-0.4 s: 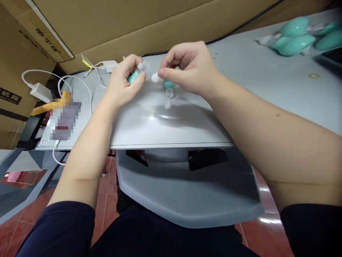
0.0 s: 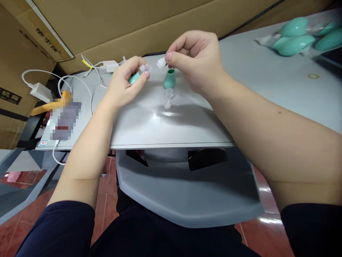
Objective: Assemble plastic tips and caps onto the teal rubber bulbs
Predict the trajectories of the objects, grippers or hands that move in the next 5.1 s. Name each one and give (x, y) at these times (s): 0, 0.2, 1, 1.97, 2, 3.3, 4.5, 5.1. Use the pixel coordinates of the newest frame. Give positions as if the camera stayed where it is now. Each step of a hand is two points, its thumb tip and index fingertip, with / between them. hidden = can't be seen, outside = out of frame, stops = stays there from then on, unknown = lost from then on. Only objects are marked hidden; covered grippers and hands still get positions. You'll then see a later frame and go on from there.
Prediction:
teal rubber bulb with clear connector: (135, 77) (136, 79) (139, 81) (141, 83) (141, 82) (153, 84) stops
white pointed plastic tip: (161, 63) (159, 63) (157, 67) (157, 72) (157, 72) (151, 63) stops
white pointed plastic tip: (168, 104) (168, 104) (168, 104) (168, 104) (168, 104) (168, 104) (168, 106) (165, 93)
left hand: (150, 73)/(146, 72) (153, 75)/(148, 74) (158, 78)/(154, 76) (160, 81)/(154, 77) (161, 80)/(154, 77) (153, 77)/(149, 44) (163, 107)/(163, 107) (166, 92)/(156, 92)
right hand: (155, 57)/(169, 57) (155, 58)/(166, 57) (152, 70)/(160, 59) (152, 77)/(159, 67) (152, 75)/(158, 67) (171, 56)/(170, 55) (180, 104)/(185, 100) (185, 94)/(182, 96)

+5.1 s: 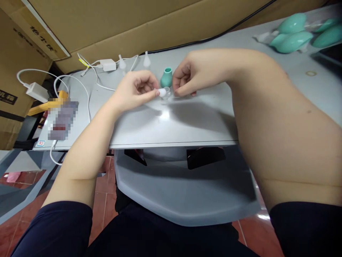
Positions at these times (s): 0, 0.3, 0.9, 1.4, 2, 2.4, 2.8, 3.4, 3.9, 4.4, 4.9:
white pointed plastic tip: (162, 92) (154, 73) (150, 68) (150, 67) (150, 68) (151, 69) (152, 72) (152, 75) (154, 79) (155, 98) (156, 104)
left hand: (163, 91)/(153, 91) (151, 69)/(146, 72) (145, 64)/(140, 71) (146, 68)/(134, 73) (145, 69)/(136, 74) (145, 75)/(146, 68) (156, 69)/(149, 71) (150, 76)/(149, 76) (156, 76)/(148, 80) (149, 100)/(156, 100) (153, 98)/(158, 95)
right hand: (183, 92)/(180, 94) (165, 79)/(171, 74) (153, 71)/(160, 65) (156, 70)/(155, 62) (151, 72)/(156, 63) (150, 72)/(157, 65) (151, 77)/(158, 70) (147, 80)/(158, 71) (147, 83)/(159, 74) (181, 93)/(177, 94) (183, 94)/(172, 94)

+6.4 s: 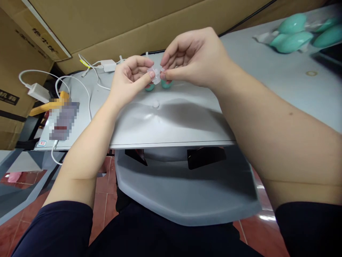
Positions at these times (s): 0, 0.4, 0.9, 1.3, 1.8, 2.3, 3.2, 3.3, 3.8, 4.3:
clear plastic connector: (157, 75) (157, 75) (156, 73) (156, 73) (154, 74) (155, 75) (152, 74) (152, 76) (153, 79) (152, 81)
left hand: (155, 71)/(149, 66) (156, 69)/(150, 65) (156, 67)/(150, 63) (156, 69)/(151, 62) (158, 70)/(153, 59) (160, 70)/(157, 61) (156, 74)/(158, 62) (154, 73)/(158, 57) (159, 75)/(161, 65) (158, 74)/(160, 65)
right hand: (161, 76)/(162, 69) (155, 79)/(159, 70) (157, 72)/(156, 70) (156, 72)/(155, 69) (154, 72)/(156, 71) (148, 79)/(161, 70) (150, 79)/(156, 66) (150, 78)/(155, 62) (145, 86)/(151, 76) (147, 86)/(152, 75)

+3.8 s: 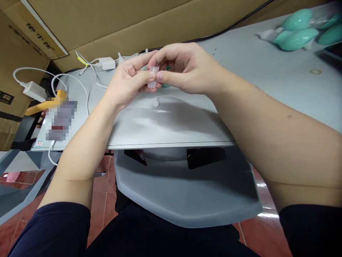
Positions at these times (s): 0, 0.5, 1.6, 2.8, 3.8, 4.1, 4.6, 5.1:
teal rubber bulb: (166, 86) (166, 86) (166, 86) (143, 72) (137, 72) (137, 73) (139, 77) (137, 73)
clear plastic connector: (153, 77) (151, 79) (160, 72) (162, 47) (157, 63) (156, 65) (157, 72) (156, 68)
left hand: (159, 73)/(161, 62) (157, 72)/(160, 63) (142, 40)/(136, 61) (150, 74)/(150, 73) (148, 71)/(145, 72) (148, 73)/(145, 73) (153, 78)/(147, 77) (151, 73)/(147, 72)
right hand: (144, 84)/(151, 73) (146, 85)/(152, 73) (163, 75)/(157, 66) (156, 59)/(160, 51) (153, 72)/(157, 62) (154, 75)/(155, 64) (151, 80)/(155, 71) (148, 77)/(156, 69)

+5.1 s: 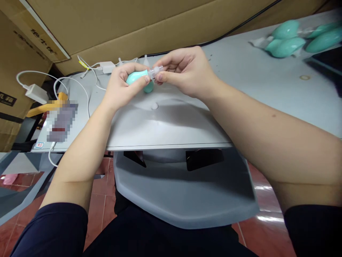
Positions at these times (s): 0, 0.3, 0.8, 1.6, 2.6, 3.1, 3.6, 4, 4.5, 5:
teal rubber bulb: (137, 78) (139, 80) (135, 80) (132, 78) (135, 81) (134, 81) (136, 83) (148, 82) (165, 80) (166, 79)
white pointed plastic tip: (154, 106) (154, 106) (154, 106) (158, 80) (156, 73) (156, 73) (155, 75) (163, 68) (172, 58) (169, 54)
clear plastic connector: (155, 73) (155, 75) (151, 77) (148, 74) (149, 76) (149, 76) (148, 79) (153, 76) (168, 69) (167, 66)
left hand: (151, 77)/(146, 76) (155, 80)/(148, 77) (150, 81)/(143, 78) (148, 79)/(142, 76) (151, 83)/(144, 75) (150, 82)/(144, 74) (153, 85)/(146, 77) unknown
right hand: (147, 82)/(156, 73) (148, 85)/(153, 77) (147, 97)/(150, 81) (154, 86)/(157, 80) (157, 76)/(156, 71) (155, 75)/(158, 71) (149, 81)/(159, 74) (143, 81)/(153, 74) (161, 70)/(168, 66) (173, 93)/(171, 66)

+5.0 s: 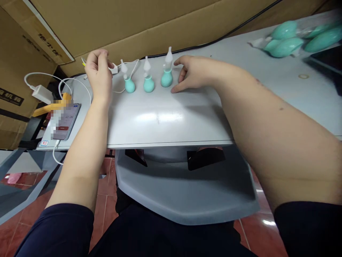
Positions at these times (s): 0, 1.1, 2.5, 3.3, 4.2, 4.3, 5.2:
white pointed plastic tip: (123, 67) (126, 56) (178, 60) (159, 75) (147, 82) (145, 81) hidden
clear plastic connector: (126, 76) (127, 69) (157, 75) (150, 88) (140, 86) (140, 84) (135, 76)
left hand: (98, 61)/(107, 62) (133, 73)/(128, 75) (143, 82)/(137, 81) (134, 70)/(129, 66) (149, 93)/(138, 90) (149, 93)/(138, 89) (142, 78)/(133, 73)
right hand: (173, 94)/(172, 67) (171, 55)/(182, 51) (150, 63)/(154, 70) (144, 85)/(150, 83) (136, 85)/(147, 84) (136, 84)/(146, 84) (138, 112)/(133, 112)

